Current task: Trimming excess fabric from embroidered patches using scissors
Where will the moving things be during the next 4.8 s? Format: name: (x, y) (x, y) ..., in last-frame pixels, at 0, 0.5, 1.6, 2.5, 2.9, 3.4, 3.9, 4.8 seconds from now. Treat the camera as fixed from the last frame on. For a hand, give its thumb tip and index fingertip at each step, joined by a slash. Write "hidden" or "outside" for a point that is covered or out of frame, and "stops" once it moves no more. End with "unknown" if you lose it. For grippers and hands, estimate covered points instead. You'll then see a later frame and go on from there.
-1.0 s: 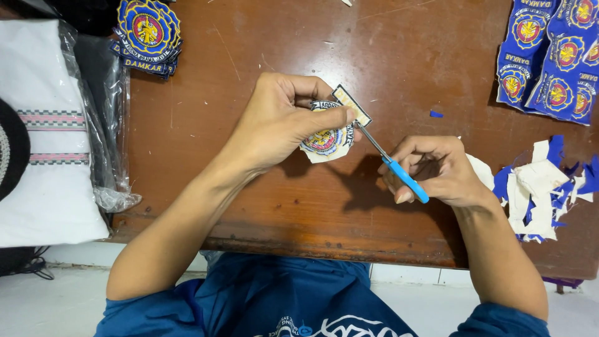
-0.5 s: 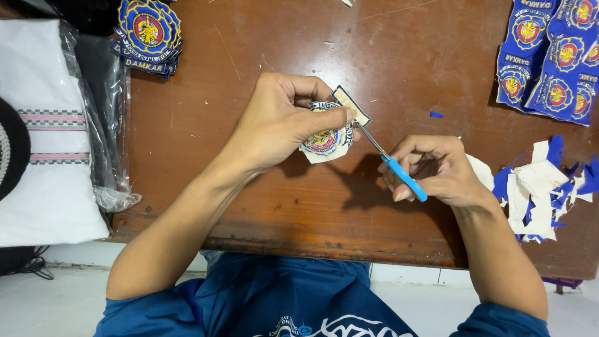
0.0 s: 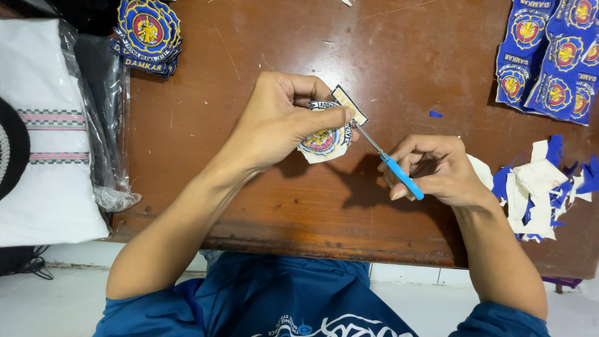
embroidered patch with white backing: (328, 129) (328, 130) (328, 115) (329, 117) stops
blue-handled scissors: (387, 160) (388, 162) (393, 152) (387, 150) stops
left hand: (356, 115)/(350, 117) (355, 117)/(352, 118) (360, 118)/(344, 112) (362, 123)/(354, 106) (360, 121)/(351, 106) (360, 122)/(347, 104) (363, 125)/(358, 102) (360, 112)/(366, 94)
right hand: (393, 199)/(391, 170) (394, 200)/(390, 172) (386, 190)/(390, 159) (384, 187)/(385, 156) (384, 188)/(384, 155) (383, 185)/(387, 154) stops

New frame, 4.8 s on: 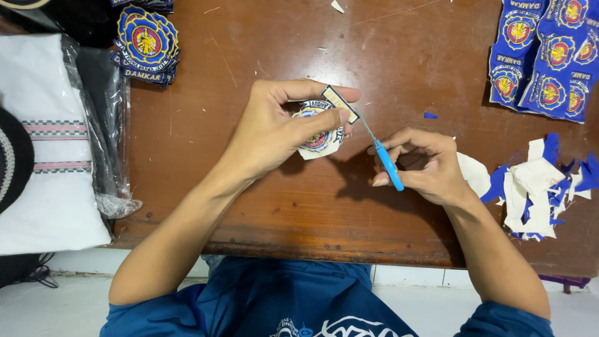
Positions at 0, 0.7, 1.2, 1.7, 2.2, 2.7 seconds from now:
left hand: (351, 116)/(358, 99) (352, 120)/(350, 109) stops

